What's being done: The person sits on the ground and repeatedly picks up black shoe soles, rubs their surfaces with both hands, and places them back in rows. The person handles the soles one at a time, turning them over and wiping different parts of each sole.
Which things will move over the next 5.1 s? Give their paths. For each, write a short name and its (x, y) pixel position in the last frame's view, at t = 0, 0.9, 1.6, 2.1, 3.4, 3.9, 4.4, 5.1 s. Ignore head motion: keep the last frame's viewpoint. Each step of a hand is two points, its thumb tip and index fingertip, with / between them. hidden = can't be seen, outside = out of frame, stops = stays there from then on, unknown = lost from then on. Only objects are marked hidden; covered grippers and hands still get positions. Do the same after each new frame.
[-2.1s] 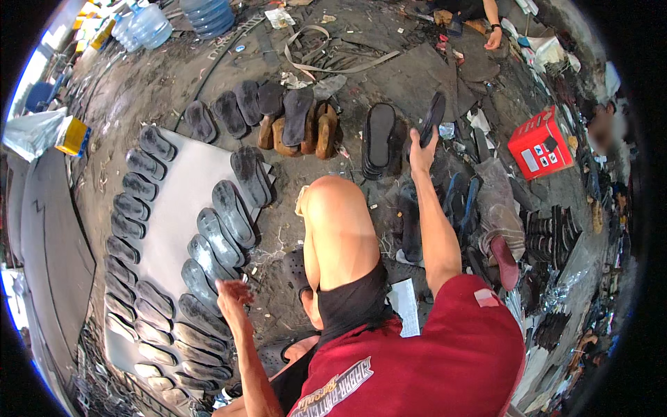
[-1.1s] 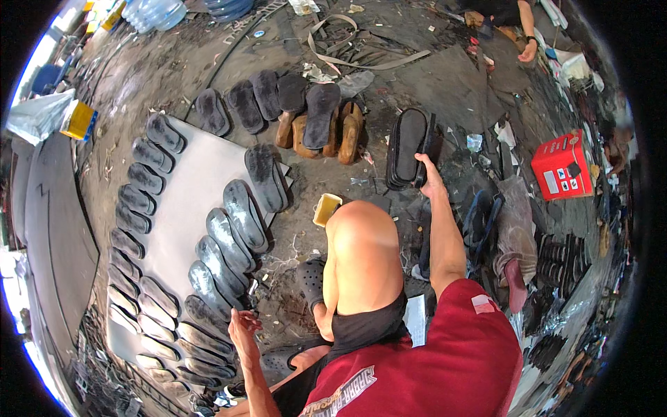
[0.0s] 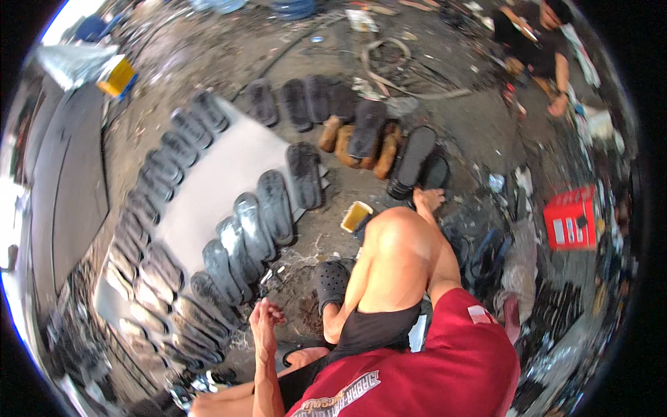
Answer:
black treaded shoe sole: (164, 267) (164, 267) (167, 256) (180, 351) (241, 352) (221, 349) (192, 411) (197, 416)
smooth black insole: hidden hidden hidden hidden (229, 358) (233, 356) (249, 403) (258, 407)
left hand: (262, 300)/(275, 308) (251, 297)/(250, 290) (255, 297)/(255, 292) (240, 306)/(189, 328) (188, 356)/(190, 316) (180, 355)/(171, 322) (181, 384)/(169, 340) (187, 390)/(172, 343)
right hand: (419, 187)/(443, 194) (191, 249)/(196, 233) (179, 255)/(187, 241) (225, 310)/(214, 308) (251, 288)/(234, 304) (244, 309)/(228, 291) (256, 391)/(226, 369) (258, 391)/(230, 365)

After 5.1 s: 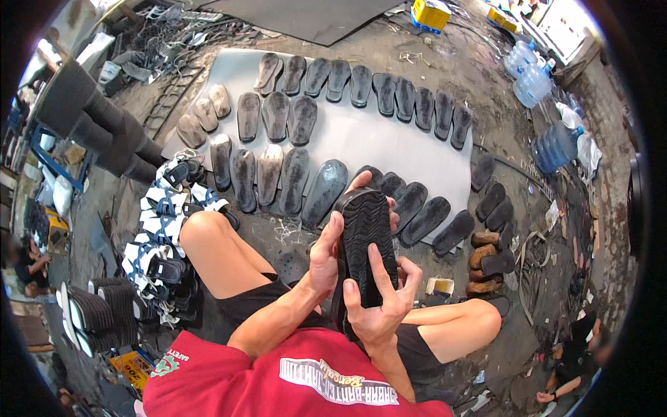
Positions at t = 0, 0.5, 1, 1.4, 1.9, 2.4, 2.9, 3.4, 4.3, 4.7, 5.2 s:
black treaded shoe sole: (368, 250) (361, 249) (353, 241) (395, 259) (410, 285) (384, 293) (384, 294) (381, 260) (385, 233) (392, 210) (387, 178)
left hand: (334, 211)/(365, 176) (337, 192)/(364, 183) (338, 202)/(349, 166) (315, 210)/(375, 224) (381, 266)/(410, 301) (372, 249)/(406, 264) (379, 252)/(395, 251) (391, 193)/(377, 217) (356, 206)/(361, 228) (357, 206)/(359, 235) (354, 200)/(371, 221)
right hand: (346, 286)/(374, 249) (341, 280)/(366, 241) (382, 266)/(387, 240) (452, 249)/(449, 246) (460, 254)/(463, 256) (415, 273)/(437, 262) (431, 259)/(421, 253) (413, 202)/(401, 220) (433, 217)/(409, 222) (411, 224)/(392, 247) (381, 229)/(385, 233)

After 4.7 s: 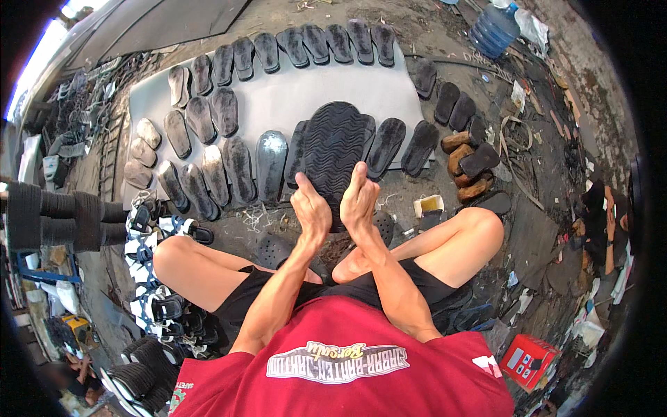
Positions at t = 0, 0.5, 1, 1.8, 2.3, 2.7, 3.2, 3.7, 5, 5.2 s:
black treaded shoe sole: (335, 158) (315, 130) (326, 140) (327, 157) (541, 216) (495, 230) hidden hidden hidden hidden
black treaded shoe sole: (225, 112) (225, 112) (225, 112) (225, 112) (225, 112) (225, 112) (225, 112) (220, 106) (416, 169) (399, 171)
left hand: (296, 171)/(317, 197) (295, 165)/(321, 178) (304, 151)/(330, 170) (329, 173)/(339, 188) (360, 152)/(376, 161) (298, 171)/(306, 178) (240, 124)/(217, 133) (239, 116)/(222, 133) (224, 147)/(251, 110) (217, 155)/(244, 115)
right hand: (358, 164)/(353, 194) (329, 183)/(338, 184) (326, 196)/(343, 185) (328, 210)/(351, 176) (534, 211)/(546, 214) (478, 224)/(492, 233) (492, 233)/(501, 236) (533, 215)/(533, 217) (449, 164)/(382, 155) (431, 171)/(366, 161)

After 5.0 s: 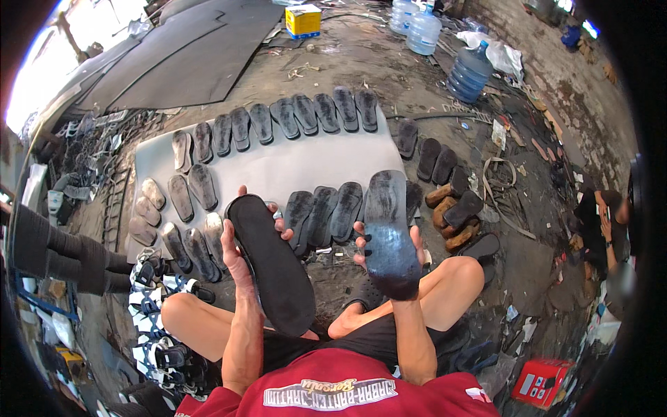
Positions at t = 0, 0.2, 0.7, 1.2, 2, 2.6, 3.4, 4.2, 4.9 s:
black treaded shoe sole: (389, 234) (368, 239) (272, 269) (269, 269) (271, 268) (258, 269) (359, 287) (330, 304) (321, 297)
smooth black insole: (272, 265) (275, 272) (277, 305) (284, 316) (287, 315) hidden hidden hidden hidden
left hand: (226, 222)/(247, 190) (220, 228)/(242, 194) (224, 254)/(250, 199) (236, 254)/(265, 197) (243, 250)/(270, 200) (209, 241)/(237, 204) (330, 283)/(374, 305) (314, 270)/(357, 275) (302, 287)/(325, 252)
right hand: (422, 223)/(361, 223) (401, 234)/(346, 231) (299, 320)/(305, 273) (298, 313)/(303, 268) (298, 312)/(302, 265) (327, 290)/(331, 257) (395, 239)/(397, 232) (354, 276)/(368, 247) (341, 276)/(358, 251)

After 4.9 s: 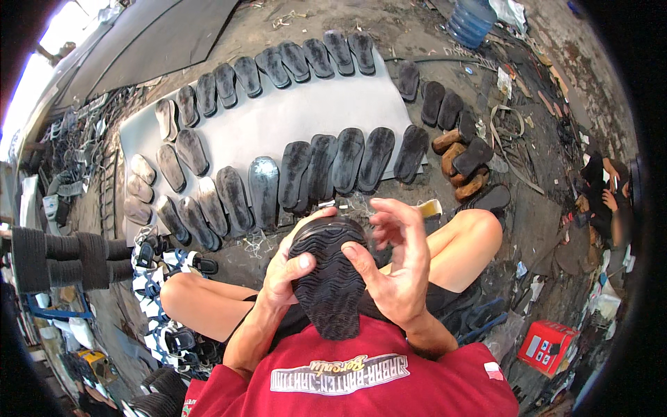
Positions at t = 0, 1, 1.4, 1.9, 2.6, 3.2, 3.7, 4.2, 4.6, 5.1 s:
black treaded shoe sole: (331, 277) (323, 233) (323, 225) (320, 206) (317, 164) (352, 172) (526, 236) hidden hidden hidden
black treaded shoe sole: (192, 152) (192, 152) (192, 152) (192, 152) (192, 152) (192, 152) (192, 152) (192, 152) (192, 152) (211, 127)
left hand: (307, 258)/(330, 211) (294, 185)/(305, 214) (274, 176)/(295, 202) (264, 196)/(285, 187) (291, 199)/(322, 211) (318, 193)/(341, 197) (312, 210)/(318, 222) (202, 168)/(202, 173) (223, 159)/(194, 171) (220, 139)/(209, 152)
right hand: (353, 241)/(370, 210) (328, 197)/(333, 212) (351, 191)/(344, 206) (350, 193)/(350, 216) (358, 196)/(352, 203) (348, 208)/(358, 168) (511, 229)/(526, 244) (492, 224)/(502, 233) (538, 248)/(539, 255) (394, 109)/(394, 86)

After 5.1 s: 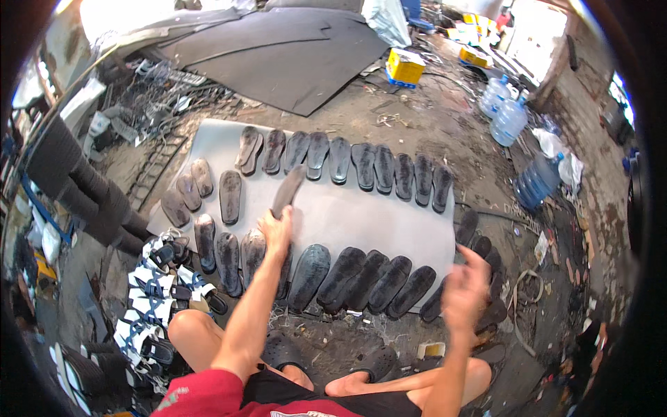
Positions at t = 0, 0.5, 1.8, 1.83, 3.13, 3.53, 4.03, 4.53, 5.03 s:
black treaded shoe sole: (288, 192) (359, 367) (347, 374) (347, 372) (313, 341) (391, 379) (391, 383) (369, 388) (370, 384)
smooth black insole: hidden (350, 349) (321, 408) (321, 407) hidden hidden hidden hidden hidden
left hand: (292, 210)/(274, 212) (332, 373)/(342, 317) (298, 354)/(336, 295) (300, 353)/(339, 295) (266, 341)/(280, 286) (359, 364)/(392, 377) (358, 367)/(384, 392) (351, 359)/(390, 361) (373, 356)/(372, 350)
right hand: (459, 274)/(467, 255) (394, 350)/(389, 333) (327, 404)/(355, 367) (326, 403)/(353, 367) (368, 365)/(368, 347) (445, 345)/(446, 333) (434, 350)/(438, 339) (398, 361)/(419, 346) (401, 355)/(393, 353)

